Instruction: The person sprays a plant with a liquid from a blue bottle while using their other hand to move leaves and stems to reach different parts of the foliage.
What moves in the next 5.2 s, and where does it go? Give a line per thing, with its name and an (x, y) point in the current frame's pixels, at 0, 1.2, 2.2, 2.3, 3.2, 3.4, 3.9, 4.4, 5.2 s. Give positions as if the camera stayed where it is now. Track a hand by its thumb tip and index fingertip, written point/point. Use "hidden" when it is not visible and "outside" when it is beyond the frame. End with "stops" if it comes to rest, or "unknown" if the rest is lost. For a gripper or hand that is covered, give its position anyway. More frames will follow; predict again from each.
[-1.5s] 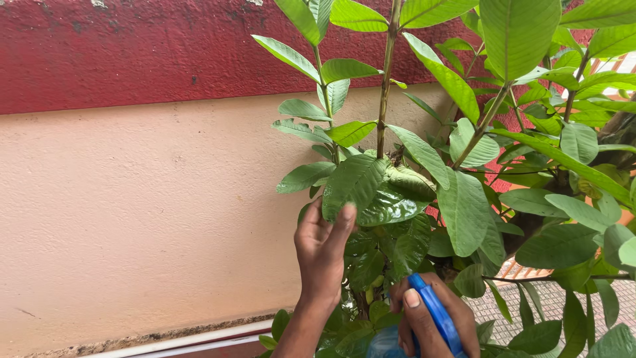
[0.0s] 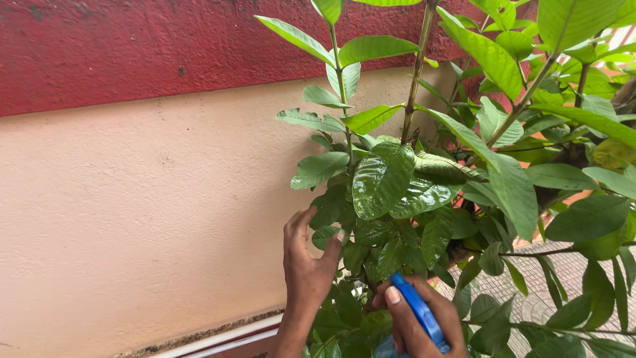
blue spray bottle: (415, 318) (389, 318) (379, 290) (380, 289) (378, 305) (373, 310) (379, 307) (381, 319) (388, 323)
left hand: (338, 233)/(312, 207) (328, 233)/(324, 217) (325, 208)/(319, 190) (326, 208)/(319, 189) (313, 220)/(309, 197) (325, 217)/(307, 198) (331, 230)/(324, 210) stops
right hand: (391, 290)/(383, 295) (366, 300)/(375, 291) (357, 258)/(353, 273) (358, 257)/(355, 271) (352, 281)/(366, 275) (349, 279)/(362, 280) (354, 278)/(357, 293) (355, 289)/(356, 299) (364, 294)/(359, 310)

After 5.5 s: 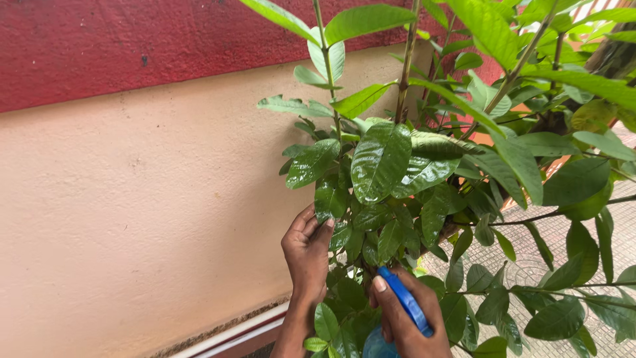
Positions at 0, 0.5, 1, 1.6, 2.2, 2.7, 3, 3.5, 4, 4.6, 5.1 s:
blue spray bottle: (402, 306) (419, 302) (474, 304) (534, 279) (541, 282) (547, 291) (546, 291) (530, 284) (529, 286) (521, 288) (529, 303)
left hand: (331, 222)/(323, 202) (348, 213)/(345, 202) (426, 210)/(428, 199) (492, 174)/(482, 171) (473, 190)/(465, 182) (453, 196)/(442, 176) (465, 192)/(458, 179) (450, 203)/(443, 185) (458, 218)/(442, 197) (459, 225)/(454, 212) (473, 243)/(469, 232)
right hand: (376, 280)/(374, 301) (400, 275)/(391, 283) (469, 264)/(452, 268) (532, 231)/(508, 237) (526, 237)/(504, 241) (529, 240)/(504, 245) (532, 243)/(508, 250) (519, 239)/(496, 245) (519, 246)/(499, 251) (495, 265)/(488, 274) (503, 285)/(490, 288)

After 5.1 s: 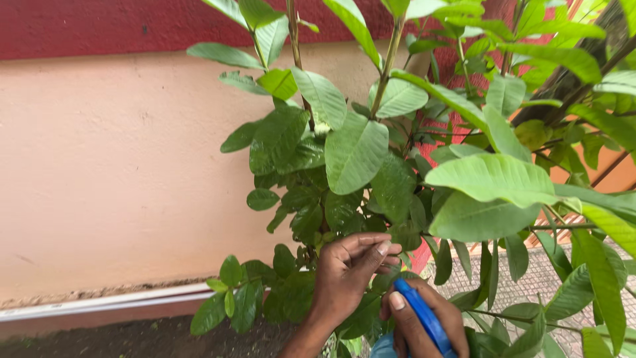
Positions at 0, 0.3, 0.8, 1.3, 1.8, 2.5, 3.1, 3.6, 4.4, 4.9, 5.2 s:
blue spray bottle: (417, 322) (422, 335) outside outside outside outside outside outside outside outside outside
leafy guava branch: (527, 323) (527, 323) (527, 323) outside outside outside outside outside outside outside outside
left hand: (381, 245)/(389, 236) (379, 259)/(385, 249) (408, 333)/(429, 294) outside outside outside outside outside outside outside outside
right hand: (395, 295)/(389, 297) (401, 306)/(393, 299) outside/(404, 343) outside outside outside outside outside outside outside outside

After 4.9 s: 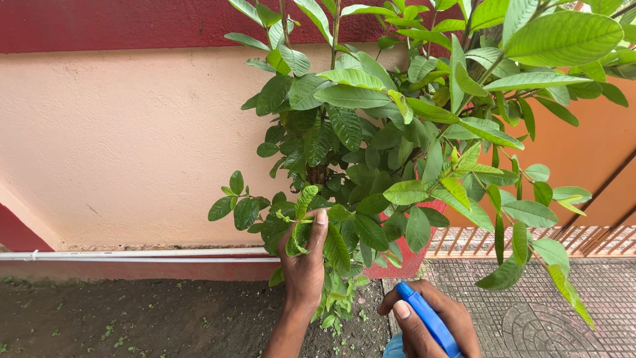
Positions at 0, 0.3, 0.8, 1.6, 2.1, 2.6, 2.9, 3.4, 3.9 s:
blue spray bottle: (423, 325) (417, 321) (426, 319) (434, 315) (418, 280) (384, 268) (378, 269) stops
leafy guava branch: (328, 227) (329, 226) (328, 218) (368, 241) (324, 209) (311, 201) (306, 191) stops
left hand: (319, 220)/(328, 219) (319, 217)/(329, 212) (309, 213)/(327, 208) (351, 257)/(357, 215) (333, 247)/(325, 185) (323, 210)/(313, 194) (314, 195)/(321, 191) (313, 185)/(326, 182) (317, 193)/(320, 183)
right hand: (399, 307)/(396, 313) (390, 304)/(391, 314) (399, 297)/(401, 301) (405, 303)/(403, 308) (397, 270)/(405, 258) (362, 254)/(366, 260) (354, 255)/(359, 264) (353, 262)/(356, 265) (355, 258)/(367, 252)

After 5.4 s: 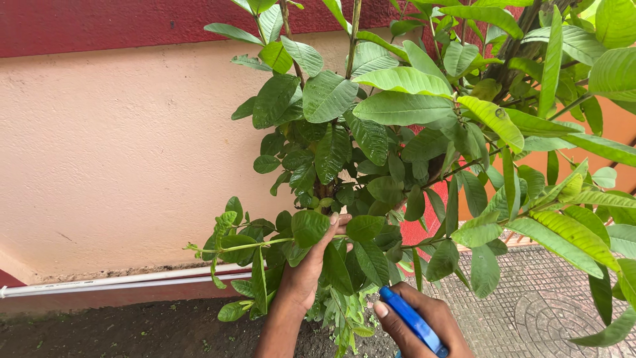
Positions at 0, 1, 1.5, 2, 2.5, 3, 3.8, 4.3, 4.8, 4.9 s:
blue spray bottle: (411, 323) (426, 323) (439, 328) (438, 323) (419, 323) (412, 323) (406, 318) (396, 313) (409, 319) (403, 312)
leafy guava branch: (303, 241) (308, 242) (396, 299) (339, 306) (331, 314) (315, 307) (293, 280) (298, 269) (356, 284) (343, 288)
left hand: (334, 221)/(343, 218) (337, 245)/(343, 221) (364, 238)/(382, 268) (379, 256)/(354, 271) (358, 287)/(354, 247) (343, 279)/(346, 246) (322, 245)/(334, 234) (307, 249)/(317, 236) (358, 262)/(362, 244) (357, 261)/(359, 247)
right hand: (378, 310)/(392, 297) (396, 313)/(407, 302) (413, 322)/(413, 296) (407, 318)/(419, 300) (393, 313)/(399, 306) (385, 310)/(392, 311) (378, 310)/(389, 303) (369, 304)/(377, 298) (389, 317)/(394, 291) (390, 317)/(395, 289)

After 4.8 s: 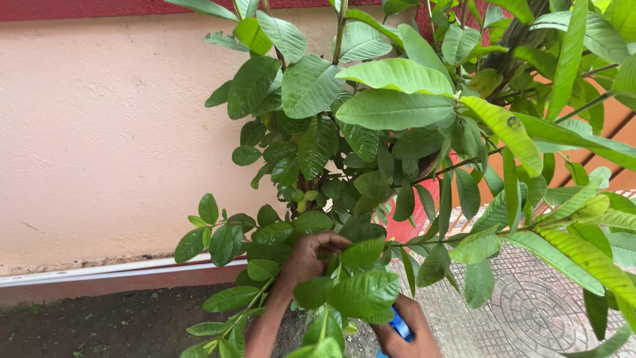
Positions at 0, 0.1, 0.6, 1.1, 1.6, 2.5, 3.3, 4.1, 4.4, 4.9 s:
blue spray bottle: (397, 325) (391, 319) (388, 320) (384, 316) (390, 314) (390, 314) (390, 308) (394, 308) (391, 307) (442, 331)
leafy guava branch: (343, 290) (328, 294) (272, 238) (260, 219) (276, 223) (277, 195) (300, 209) (282, 209) (278, 209) (283, 230)
left hand: (344, 266)/(349, 247) (344, 264)/(346, 249) (329, 248)/(325, 232) (321, 233)/(338, 232) (329, 239)/(336, 231) (327, 236)/(320, 232) (325, 240)/(329, 235) (327, 248)/(322, 243) (317, 246)/(318, 240) (325, 253)/(340, 246)
right hand: (376, 324)/(382, 295) (377, 324)/(383, 294) (362, 310)/(369, 302) (359, 301)/(362, 314) (368, 302)/(372, 304) (367, 306)/(372, 308) (366, 305)/(368, 307) (371, 302)/(373, 305) (366, 302)/(370, 306) (419, 320)/(422, 324)

